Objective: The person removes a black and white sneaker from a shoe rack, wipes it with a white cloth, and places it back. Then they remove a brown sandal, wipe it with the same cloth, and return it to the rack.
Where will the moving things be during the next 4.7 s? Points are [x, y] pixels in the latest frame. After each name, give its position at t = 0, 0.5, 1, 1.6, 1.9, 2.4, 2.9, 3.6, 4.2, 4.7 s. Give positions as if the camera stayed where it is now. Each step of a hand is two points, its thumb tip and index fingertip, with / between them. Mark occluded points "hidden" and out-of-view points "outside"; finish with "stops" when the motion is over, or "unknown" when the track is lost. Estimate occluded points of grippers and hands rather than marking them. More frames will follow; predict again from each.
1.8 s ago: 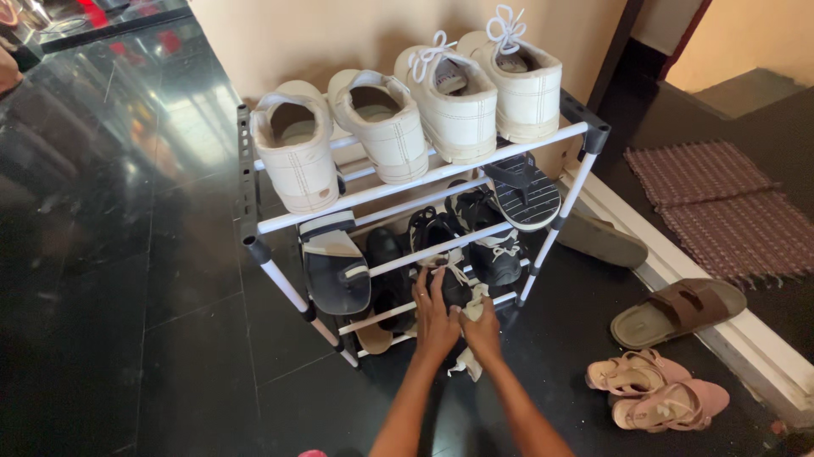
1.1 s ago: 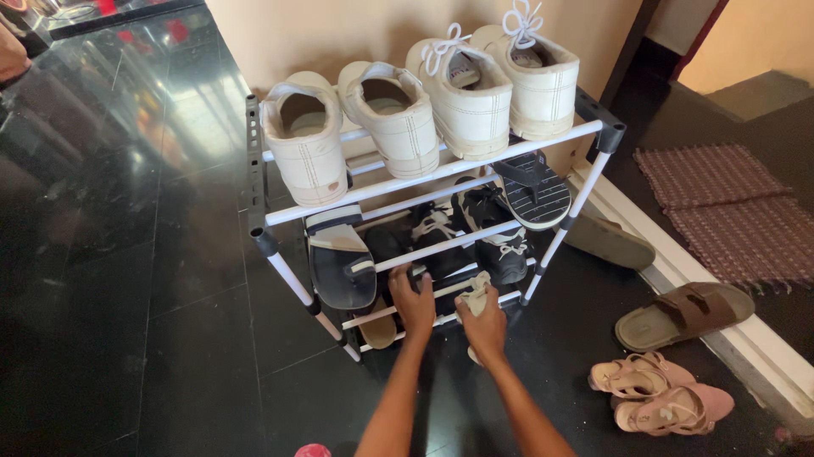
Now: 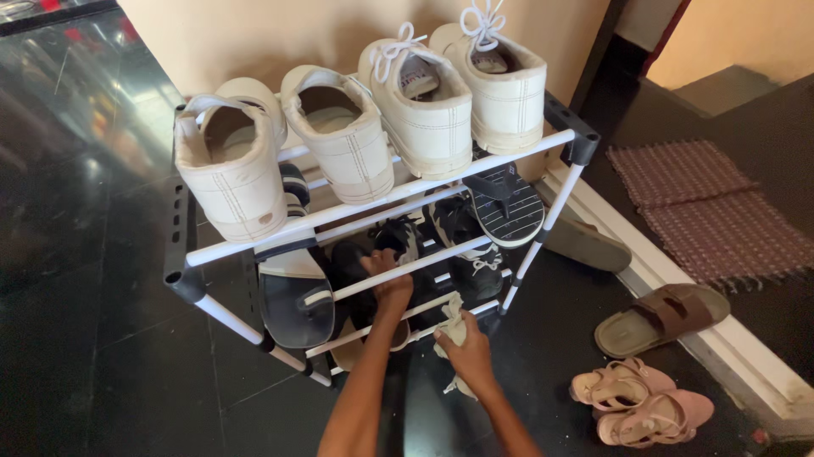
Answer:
black and white sneaker: [401, 245] [404, 244] [409, 260] [411, 252] [410, 251] [414, 266] [402, 266] stops
white cloth: [452, 330] [448, 342] [447, 349] [449, 351] [455, 351] [469, 369] [470, 383] [537, 374] [582, 366] [633, 367]
left hand: [399, 264]/[394, 251] [397, 248]/[391, 235] [418, 294]/[411, 275] [426, 274]/[421, 258] [427, 275]/[416, 254] [433, 311]/[396, 291] [417, 326]/[409, 321] [461, 345]/[457, 336] [502, 333]/[498, 328] [506, 355]/[503, 348]
right hand: [436, 332]/[456, 311] [435, 345]/[452, 323] [434, 352]/[450, 328] [435, 354]/[449, 332] [441, 353]/[456, 333] [455, 366]/[474, 344] [456, 359]/[463, 354] [563, 333]/[560, 335] [605, 321]/[624, 318] [632, 337]/[652, 328]

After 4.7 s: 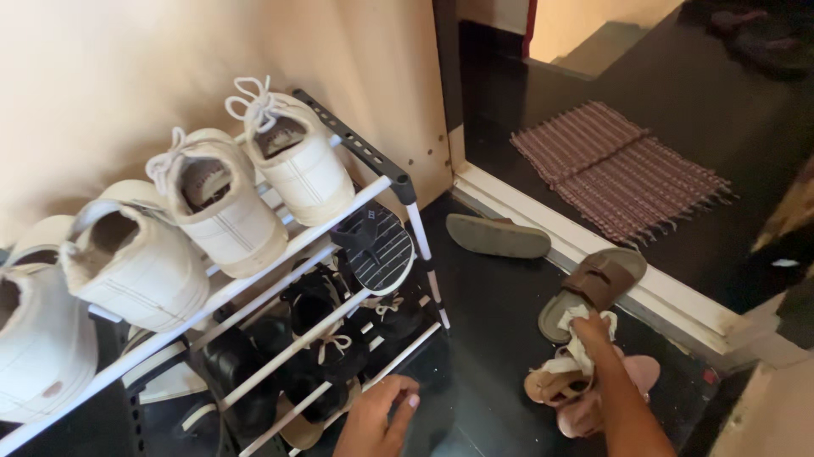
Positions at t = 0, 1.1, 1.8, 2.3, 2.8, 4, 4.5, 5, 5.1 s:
white cloth: [579, 343] [437, 391] [405, 439] [372, 369] [384, 417] [269, 410] [348, 325] [352, 321] [363, 329]
brown two-buckle sandal: [591, 292] [302, 400] outside [213, 439] outside [141, 452] outside outside outside
left hand: [414, 398]/[413, 390] [385, 429]/[328, 369] [318, 412]/[285, 377] [337, 401]/[307, 371] [322, 407]/[289, 377] [312, 416]/[287, 400] [300, 421]/[284, 385] [278, 423]/[256, 394] [287, 412]/[264, 393]
right hand: [567, 315]/[586, 298] [417, 389]/[427, 334] outside/[335, 427] [315, 378]/[315, 348] [398, 436]/[370, 428] outside [340, 334]/[312, 321] [333, 333]/[329, 308] [347, 323]/[351, 296]

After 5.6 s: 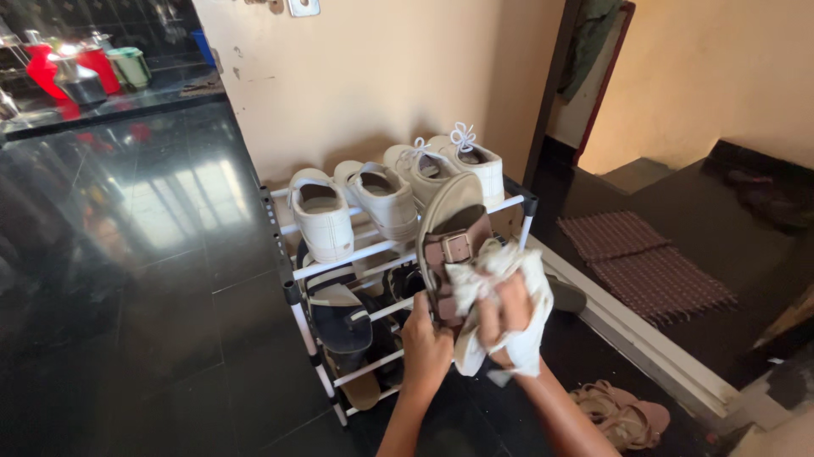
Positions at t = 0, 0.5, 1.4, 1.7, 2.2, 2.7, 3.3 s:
white cloth: [502, 294] [516, 266] [520, 352] [529, 358] [516, 352] [538, 340] [545, 317]
brown two-buckle sandal: [454, 258] [458, 273] [489, 287] [510, 285] [484, 283] [427, 278] [439, 293]
left hand: [437, 325]/[436, 296] [448, 318]/[435, 297] [462, 333]/[455, 298] [484, 329]/[463, 324] [446, 305]/[470, 298] [384, 301]/[397, 287] [406, 309]/[420, 292]
right hand: [483, 297]/[479, 277] [528, 254]/[522, 236] [511, 346]/[516, 310] [518, 361]/[531, 324] [496, 359]/[511, 323] [555, 336]/[550, 299] [549, 309]/[584, 280]

